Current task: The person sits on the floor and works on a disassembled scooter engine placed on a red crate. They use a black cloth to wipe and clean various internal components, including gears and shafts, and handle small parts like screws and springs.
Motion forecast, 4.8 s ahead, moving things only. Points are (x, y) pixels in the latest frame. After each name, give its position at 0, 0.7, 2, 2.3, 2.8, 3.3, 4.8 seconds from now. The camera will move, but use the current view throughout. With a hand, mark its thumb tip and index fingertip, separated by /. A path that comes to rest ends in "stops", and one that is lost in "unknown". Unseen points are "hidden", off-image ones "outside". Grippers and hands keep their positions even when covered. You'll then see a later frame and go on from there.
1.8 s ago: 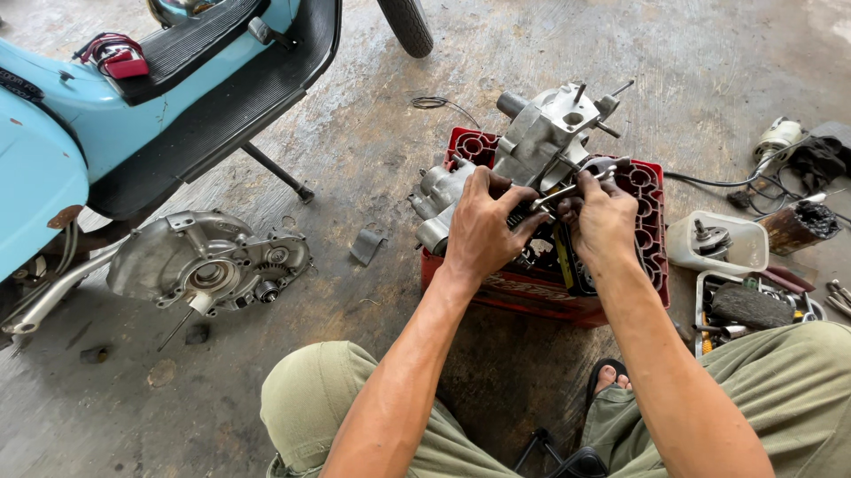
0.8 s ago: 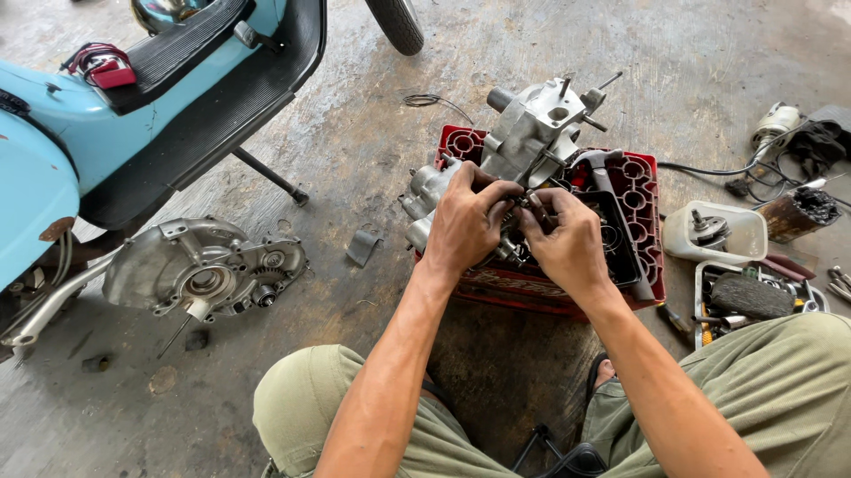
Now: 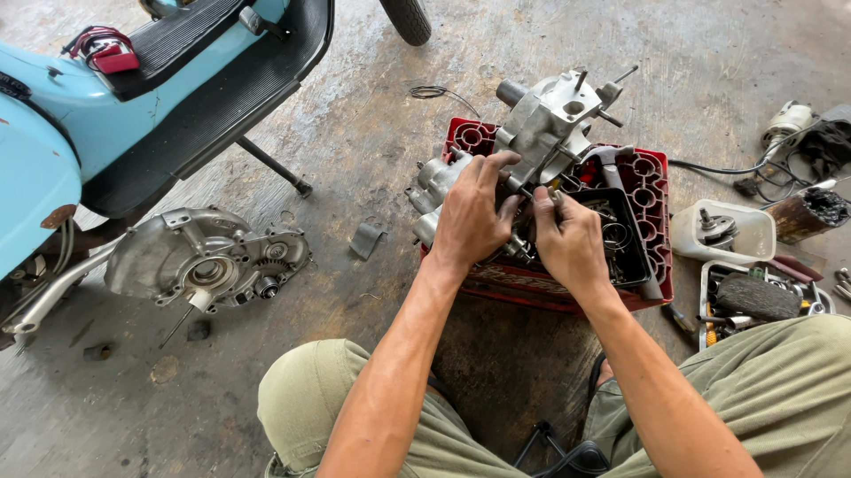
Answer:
right hand: (541, 192)/(539, 223) (519, 205)/(528, 210) (526, 208)/(529, 200) (525, 203)/(532, 202) (533, 194)/(537, 221) (534, 195)/(533, 214) (527, 207)/(538, 201)

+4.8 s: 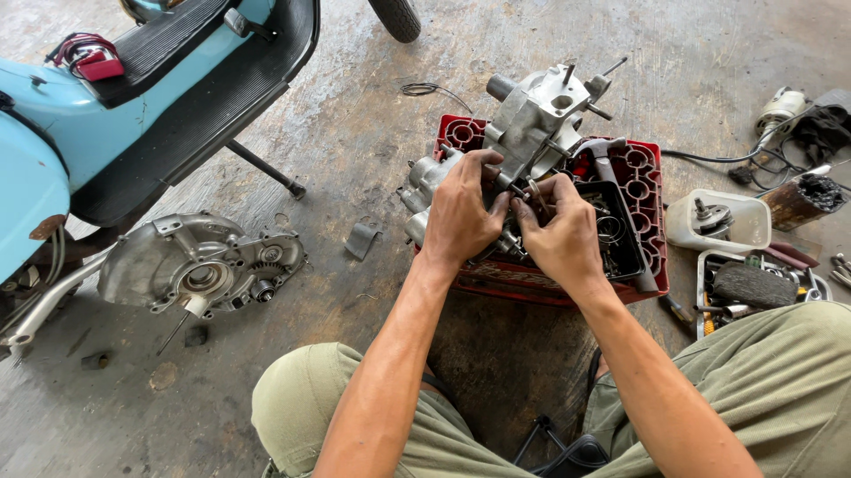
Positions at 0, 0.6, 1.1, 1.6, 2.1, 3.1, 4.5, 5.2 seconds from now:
silver combination wrench: (540, 199) (544, 186) (551, 193) (547, 197) (542, 200) (552, 196) (550, 211) (552, 211)
right hand: (516, 203)/(527, 197) (517, 190)/(519, 213) (513, 199)/(524, 197) (521, 196)/(525, 212) (519, 196)/(521, 216) (519, 210)/(521, 187) (525, 175)/(516, 208) (525, 176)/(523, 201)

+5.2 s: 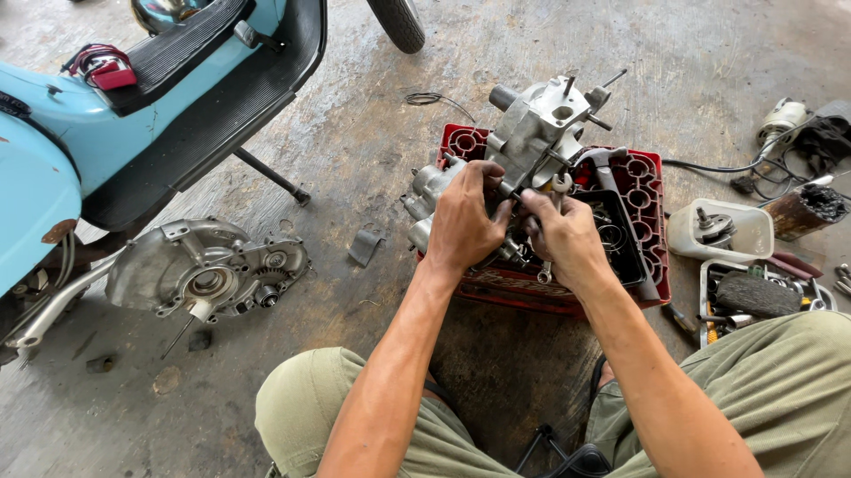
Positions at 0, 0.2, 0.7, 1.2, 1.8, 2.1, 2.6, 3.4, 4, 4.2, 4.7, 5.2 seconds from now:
silver combination wrench: (553, 219) (552, 220) (549, 221) (560, 222) (554, 199) (549, 203) (549, 207) (554, 205) (554, 207) (558, 204) (568, 202) (559, 202)
right hand: (526, 185)/(524, 209) (530, 184)/(520, 214) (528, 188)/(514, 212) (532, 183)/(527, 229) (525, 195)/(522, 220) (524, 200)/(526, 216) (521, 199)/(525, 217) (527, 199)/(530, 220) (528, 204)/(530, 203) (527, 197)/(527, 225) (531, 195)/(532, 226) (524, 203)/(527, 206)

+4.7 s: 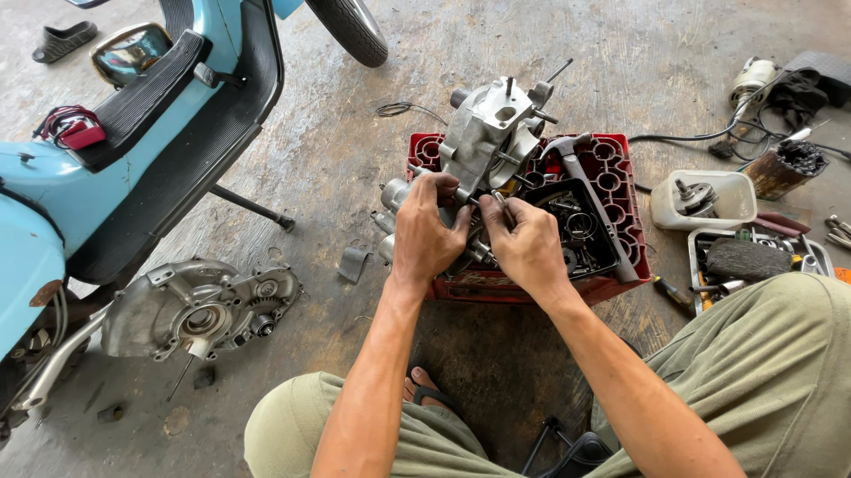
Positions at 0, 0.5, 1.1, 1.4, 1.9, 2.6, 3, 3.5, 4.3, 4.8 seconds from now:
silver combination wrench: (505, 208) (496, 210) (578, 170) (672, 108) (607, 154) (613, 156) (612, 165) stops
left hand: (468, 210)/(456, 183) (470, 210)/(464, 184) (473, 216)/(463, 181) (463, 201)/(444, 163) (463, 197)/(451, 170) (451, 194)/(442, 171) (441, 194)/(437, 177) (438, 194)/(437, 182) stops
right hand: (482, 202)/(491, 231) (477, 210)/(483, 212) (565, 197)/(535, 193) (657, 116)/(645, 127) (612, 161)/(617, 173) (604, 165)/(604, 143) (582, 231)/(568, 223) (573, 244)/(540, 239) (567, 253)/(569, 253) (566, 253)/(569, 249)

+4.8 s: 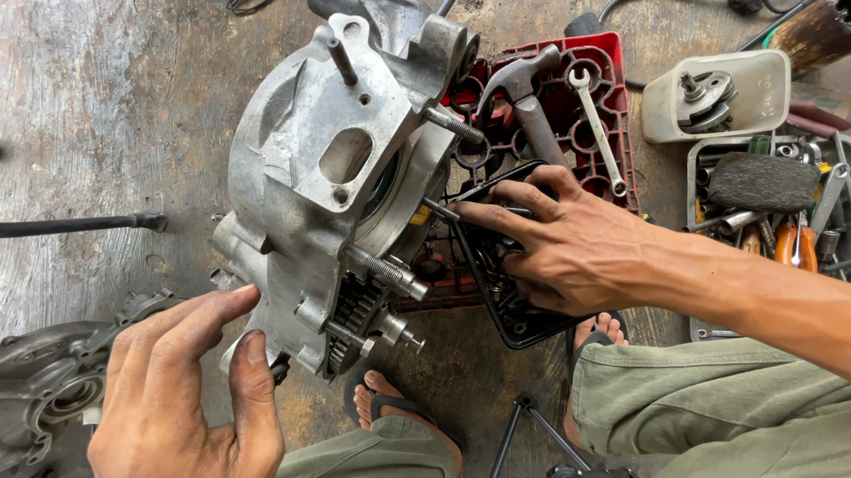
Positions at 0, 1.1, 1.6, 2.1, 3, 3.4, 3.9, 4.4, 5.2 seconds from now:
small metal screw: hidden hidden hidden hidden hidden hidden hidden (527, 284) (571, 287)
left hand: (246, 323)/(244, 293) (234, 326)/(237, 296) (235, 338)/(235, 300) (235, 355)/(233, 315) (230, 389)/(220, 347) (244, 378)/(238, 336) (329, 372)/(341, 336) (383, 367)/(395, 344) (455, 316)/(464, 268)
right hand: (529, 289)/(534, 274) (541, 278)/(496, 265) (536, 274)/(536, 256) (508, 263)/(488, 254) (504, 245)/(495, 250) (501, 252)/(492, 252) (528, 259)/(519, 257) (531, 300)/(520, 280) (579, 301)/(557, 287)

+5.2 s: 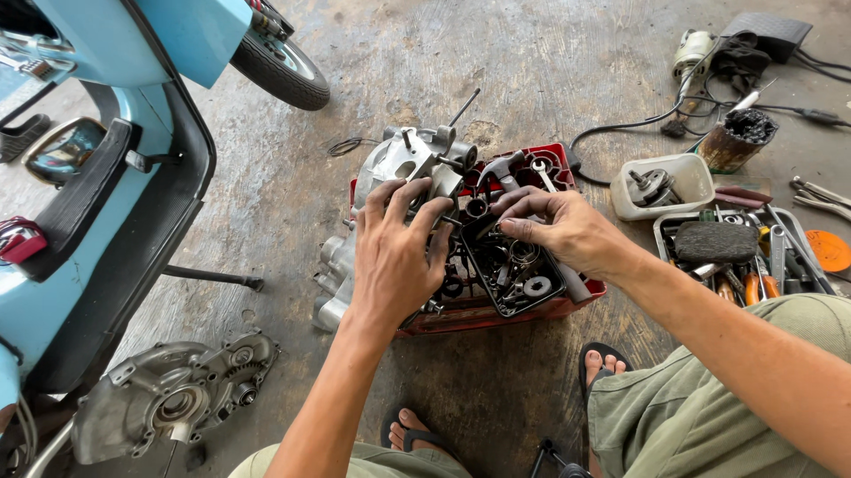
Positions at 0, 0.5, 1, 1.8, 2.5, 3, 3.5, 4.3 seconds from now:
small metal screw: (499, 222) (486, 203) (493, 202) (496, 205) (502, 192) (506, 190) hidden hidden
left hand: (446, 226)/(448, 202) (480, 217)/(486, 202) (490, 215)/(497, 203) (501, 212)/(497, 196) (505, 205)/(504, 184) (505, 201)/(505, 183) (504, 208)/(506, 196) (594, 185)/(598, 172)
right hand: (500, 223)/(496, 227) (489, 210)/(486, 215) (498, 209)/(492, 214) (622, 119)/(604, 115) (675, 110)/(652, 108) (649, 137)/(634, 139) (535, 185)/(526, 160) (628, 172)/(616, 146)

